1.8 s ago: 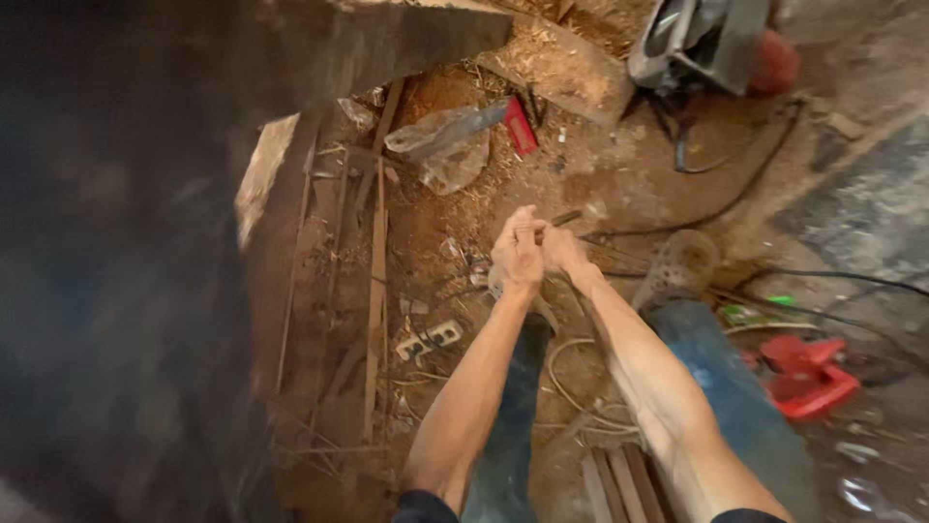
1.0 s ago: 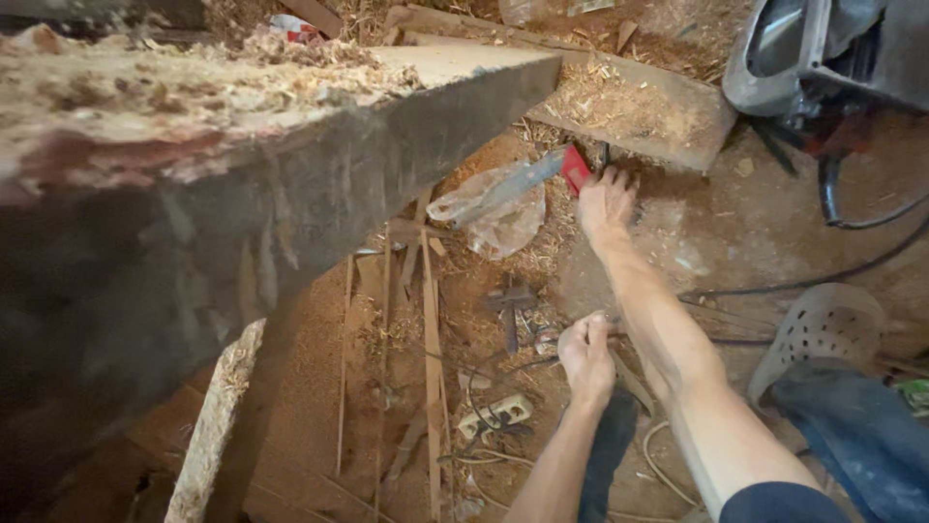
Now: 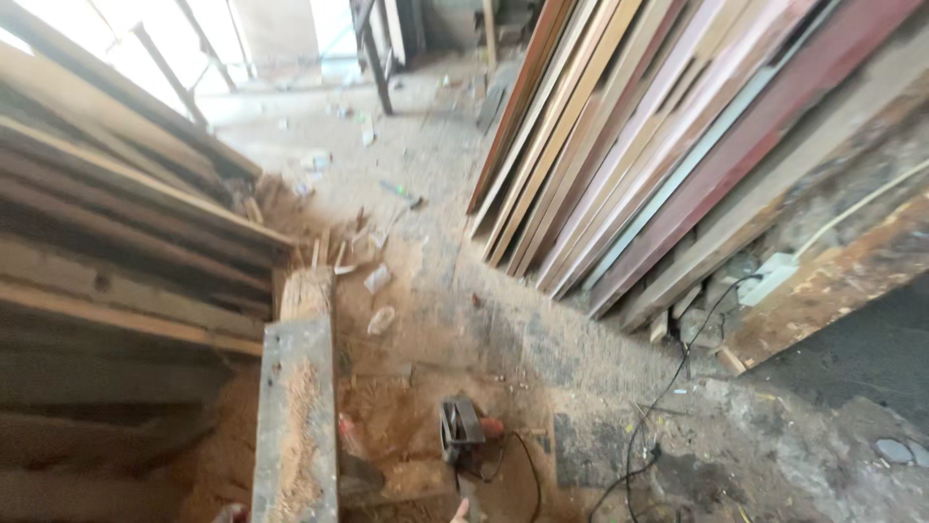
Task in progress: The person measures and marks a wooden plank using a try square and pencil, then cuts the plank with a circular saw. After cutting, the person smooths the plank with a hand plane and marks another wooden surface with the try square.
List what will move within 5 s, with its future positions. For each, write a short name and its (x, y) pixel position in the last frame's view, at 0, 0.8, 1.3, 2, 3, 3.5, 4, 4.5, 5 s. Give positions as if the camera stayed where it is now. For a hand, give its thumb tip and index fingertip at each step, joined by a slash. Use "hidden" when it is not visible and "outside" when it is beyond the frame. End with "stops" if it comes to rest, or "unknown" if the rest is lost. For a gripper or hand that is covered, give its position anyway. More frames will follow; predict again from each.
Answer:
try square with red handle and steel blade: (505, 452) (529, 194) (531, 54) outside outside stops
dark pencil: hidden (679, 198) (671, 91) outside outside outside outside outside outside
left hand: (471, 472)/(495, 463) (591, 219)/(584, 186) (598, 89)/(616, 56) outside outside stops
right hand: (540, 513)/(541, 503) (651, 199)/(646, 192) (636, 93)/(638, 90) outside outside outside outside outside outside

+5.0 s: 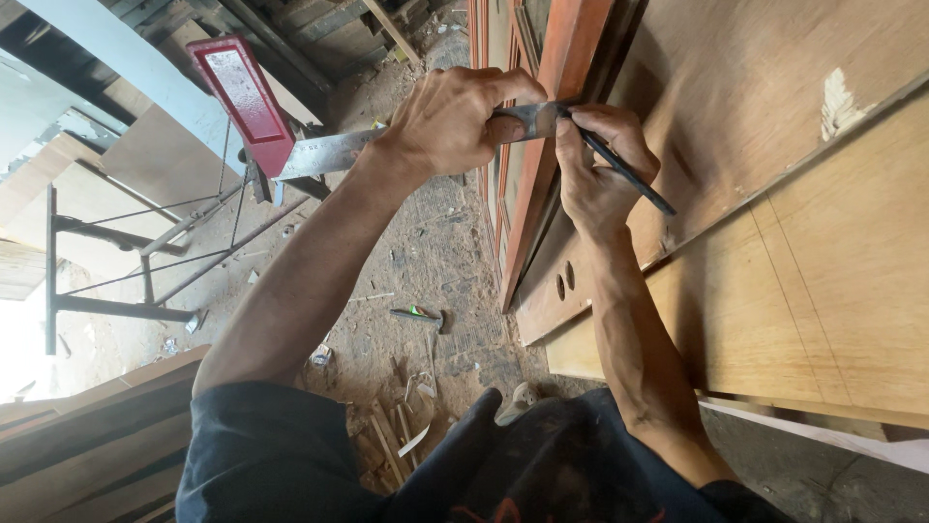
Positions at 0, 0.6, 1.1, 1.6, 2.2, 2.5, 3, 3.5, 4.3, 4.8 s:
try square with red handle and steel blade: (338, 151) (340, 152) (339, 151) (339, 152) (340, 148) (343, 151) (337, 159) (338, 156) (326, 117) (300, 59)
dark pencil: (620, 164) (621, 168) (624, 162) (622, 167) (624, 166) (660, 169) (639, 142) (625, 138) (688, 84) (689, 49)
left hand: (524, 128)/(537, 102) (523, 127)/(536, 103) (524, 128)/(536, 102) (523, 132)/(536, 104) (523, 126)/(534, 104) (524, 132)/(537, 107) (522, 137)/(534, 104) (517, 138)/(516, 102) (520, 61)/(526, 42) (525, 27)/outside
right hand: (563, 120)/(579, 117) (562, 119)/(577, 118) (564, 117)/(577, 117) (565, 117)/(578, 119) (564, 118)/(578, 117) (618, 136)/(607, 129) (574, 132)/(592, 152) (573, 128)/(591, 145) (600, 71)/(627, 105) (598, 30)/(629, 65)

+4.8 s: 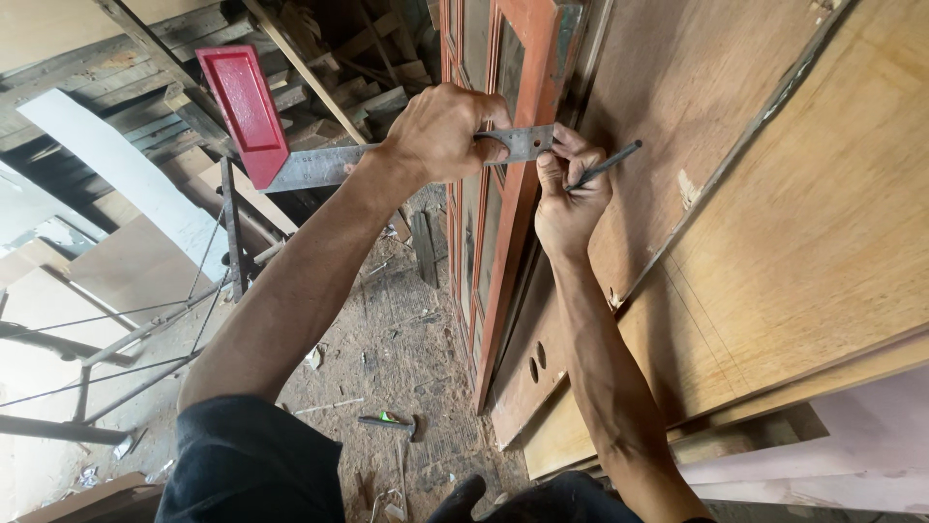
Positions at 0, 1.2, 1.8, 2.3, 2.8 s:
try square with red handle and steel blade: (334, 166) (334, 165) outside outside outside
dark pencil: (604, 166) (589, 164) (498, 401) outside outside
left hand: (495, 150)/(500, 133) (503, 152)/(501, 135) (474, 466)/(466, 466) outside outside
right hand: (544, 153)/(567, 175) (547, 151)/(564, 175) (483, 428)/(501, 430) outside outside

